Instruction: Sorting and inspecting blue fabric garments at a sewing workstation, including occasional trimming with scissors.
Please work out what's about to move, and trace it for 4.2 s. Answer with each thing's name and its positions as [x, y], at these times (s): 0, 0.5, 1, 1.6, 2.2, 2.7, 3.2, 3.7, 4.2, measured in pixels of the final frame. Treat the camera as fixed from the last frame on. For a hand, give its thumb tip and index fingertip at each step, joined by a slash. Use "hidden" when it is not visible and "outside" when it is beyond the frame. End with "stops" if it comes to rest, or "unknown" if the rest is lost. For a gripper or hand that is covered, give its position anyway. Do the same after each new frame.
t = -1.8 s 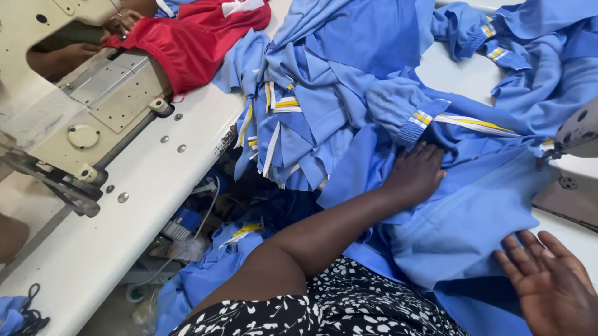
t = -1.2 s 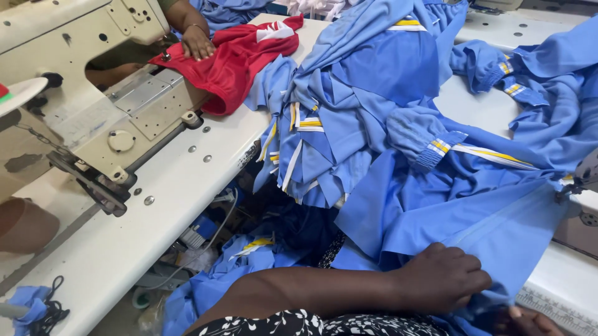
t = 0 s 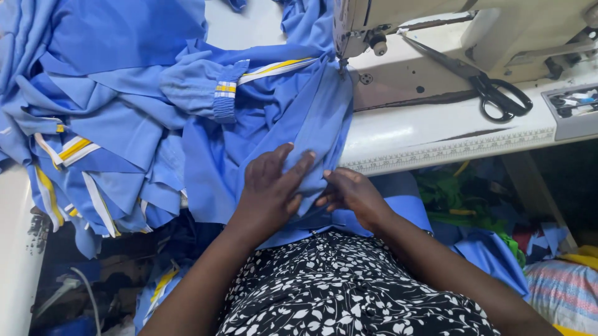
two-tone blue garment with striped cuff: [271, 126] [293, 128] [292, 119] [298, 120] [301, 123] [304, 128] [297, 124] [294, 119] [292, 113]
left hand: [301, 195]/[311, 157] [276, 159]/[282, 152] [341, 198]/[323, 165] [332, 179]/[332, 172] [312, 175]/[321, 168] [275, 118]/[275, 125] [253, 83]/[248, 89] [356, 187]/[364, 158] [361, 182]/[371, 168]
right hand: [324, 173]/[323, 181] [373, 199]/[374, 187] [349, 196]/[348, 186] [347, 199]/[349, 190] [366, 188]/[367, 184] [367, 192]/[361, 170] [368, 191]/[357, 178] [371, 203]/[361, 190] [366, 200]/[362, 194]

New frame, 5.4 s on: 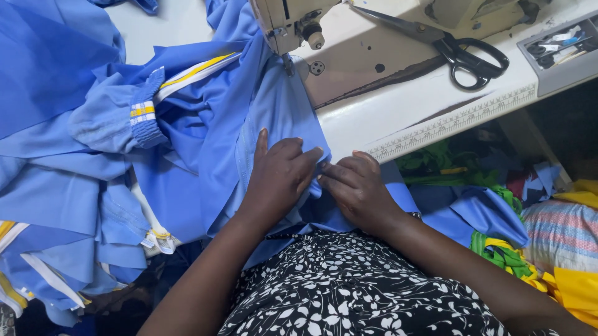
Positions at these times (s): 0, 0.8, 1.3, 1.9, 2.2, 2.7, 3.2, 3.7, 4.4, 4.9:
two-tone blue garment with striped cuff: [220, 135] [216, 130] [202, 120] [198, 115] [199, 120] [203, 114] outside [223, 3] stops
blue fabric panel: [322, 215] [322, 215] [322, 215] [322, 215] [322, 215] [322, 215] [322, 215] [322, 215] [301, 221] [327, 229]
left hand: [316, 167]/[319, 154] [308, 156]/[314, 142] [292, 104]/[297, 95] [282, 100]/[289, 86] [287, 113]/[291, 103] [284, 108]/[284, 91] [218, 33]/[225, 41] [229, 47]/[226, 45] [282, 217]/[282, 207] [255, 291]/[251, 292]
right hand: [325, 189]/[318, 179] [307, 168]/[306, 159] [306, 120]/[305, 113] [509, 16]/[512, 34] [507, 18]/[515, 33] [508, 22]/[516, 25] [494, 25]/[514, 4] [492, 15]/[519, 1] [352, 227]/[344, 223] [412, 272]/[403, 268]

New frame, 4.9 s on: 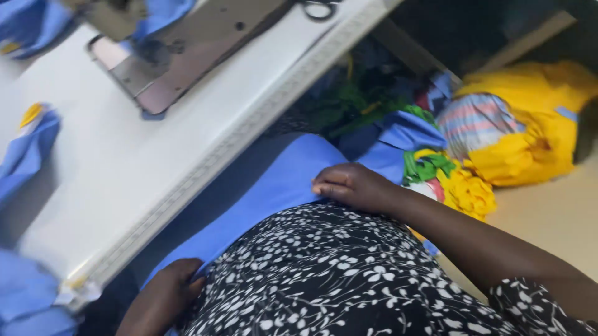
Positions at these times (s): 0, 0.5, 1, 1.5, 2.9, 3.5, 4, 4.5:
blue fabric panel: [252, 196] [262, 184] stops
stack of blue fabric panels: [397, 145] [397, 145] [374, 137] [372, 135] [365, 134] [357, 138] [351, 126] [443, 32]
left hand: [203, 284]/[199, 287] [248, 147]/[210, 81] [335, 51]/[268, 28] [284, 98]/[269, 28] [282, 101]/[268, 32] [280, 103]/[267, 34] [284, 100]/[270, 30] [360, 132]/[342, 49]
right hand: [318, 190]/[314, 192] [390, 195]/[394, 190] [375, 171]/[389, 169] [372, 161]/[383, 167] [369, 151]/[378, 156] [353, 156]/[370, 159] [353, 133]/[353, 133] [436, 43]/[427, 38]

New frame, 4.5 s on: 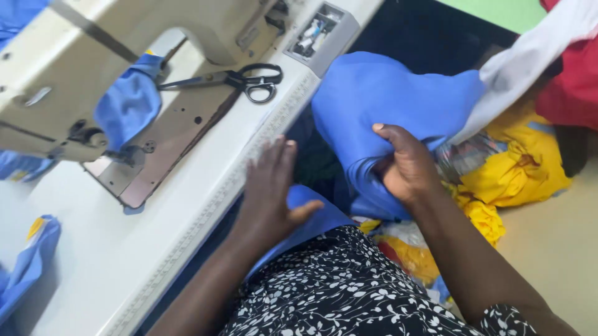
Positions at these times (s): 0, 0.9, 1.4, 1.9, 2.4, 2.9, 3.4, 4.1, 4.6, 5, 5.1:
stack of blue fabric panels: [383, 112] [42, 282] [59, 305] [75, 317] [47, 324] [77, 314] [54, 305] [186, 298] [207, 281] [209, 287] [214, 289]
left hand: [322, 207]/[291, 141] outside outside outside outside outside outside outside [178, 307]/[169, 293] [161, 325]/[170, 305] [169, 330]/[174, 312]
right hand: [375, 125]/[373, 116] [128, 259]/[142, 245] [156, 176]/[131, 174] outside/[153, 255] [155, 307]/[120, 241] [234, 259]/[210, 245] [196, 205]/[168, 198] [271, 248]/[266, 236] [234, 259]/[224, 232] [254, 219]/[251, 213] [260, 225]/[256, 222]

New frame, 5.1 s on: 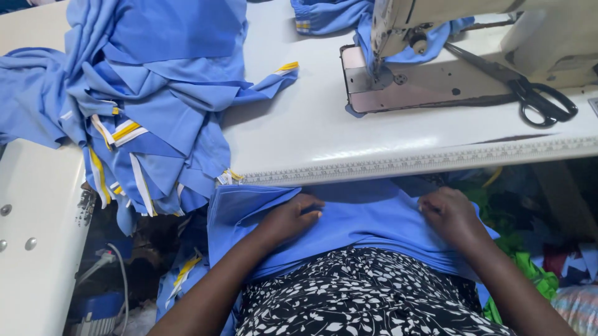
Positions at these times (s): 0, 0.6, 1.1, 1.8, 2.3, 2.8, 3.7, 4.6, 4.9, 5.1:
stack of blue fabric panels: [355, 219] [328, 239] stops
blue fabric panel: hidden [373, 215] [361, 189] [367, 158] [330, 97] [312, 146] [284, 143] [298, 125] stops
light blue garment piece with seam: hidden hidden hidden hidden hidden hidden hidden [344, 98] [400, 214] [362, 196]
left hand: [320, 215]/[325, 206] [370, 211]/[355, 219] [398, 157]/[372, 174] [284, 66]/[292, 92] outside [282, 92]/[258, 80] [219, 57]/[220, 58] [207, 7]/[225, 29] [327, 188]/[317, 195] [388, 145]/[391, 160]
right hand: [422, 210]/[419, 204] [377, 265]/[367, 267] [379, 191]/[377, 167] [362, 225]/[378, 220] [500, 197]/[502, 201] [431, 182]/[431, 182] [392, 167]/[384, 146] [412, 123]/[365, 121] [440, 134]/[384, 139] [343, 239]/[327, 236]

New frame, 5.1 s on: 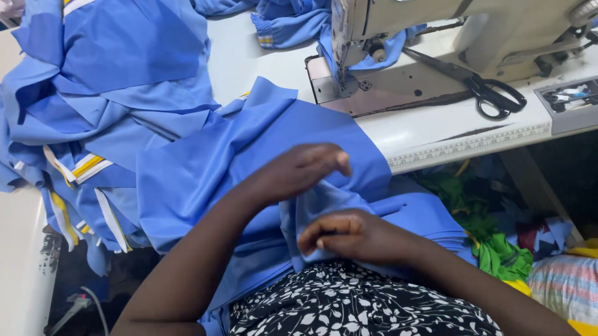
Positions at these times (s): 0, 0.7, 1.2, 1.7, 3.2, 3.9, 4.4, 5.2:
blue fabric panel: [257, 149] [257, 149] [257, 149] [257, 149] [262, 133] [266, 132] [251, 140] [228, 143]
light blue garment piece with seam: [327, 205] [333, 214] [347, 198] [327, 183] [317, 157] [318, 157] [318, 154] [320, 179]
left hand: [343, 156]/[350, 168] [327, 161]/[324, 165] [283, 125]/[275, 128] [330, 123]/[322, 113] [300, 87]/[285, 89] [299, 89]/[283, 91] [295, 88]/[279, 90] [314, 108]/[305, 103]
right hand: [315, 248]/[300, 247] [373, 207]/[367, 208] [408, 183]/[404, 185] [377, 210]/[380, 210] [415, 180]/[419, 170] [416, 192]/[417, 186] [413, 181]/[414, 190] [425, 230]/[436, 245]

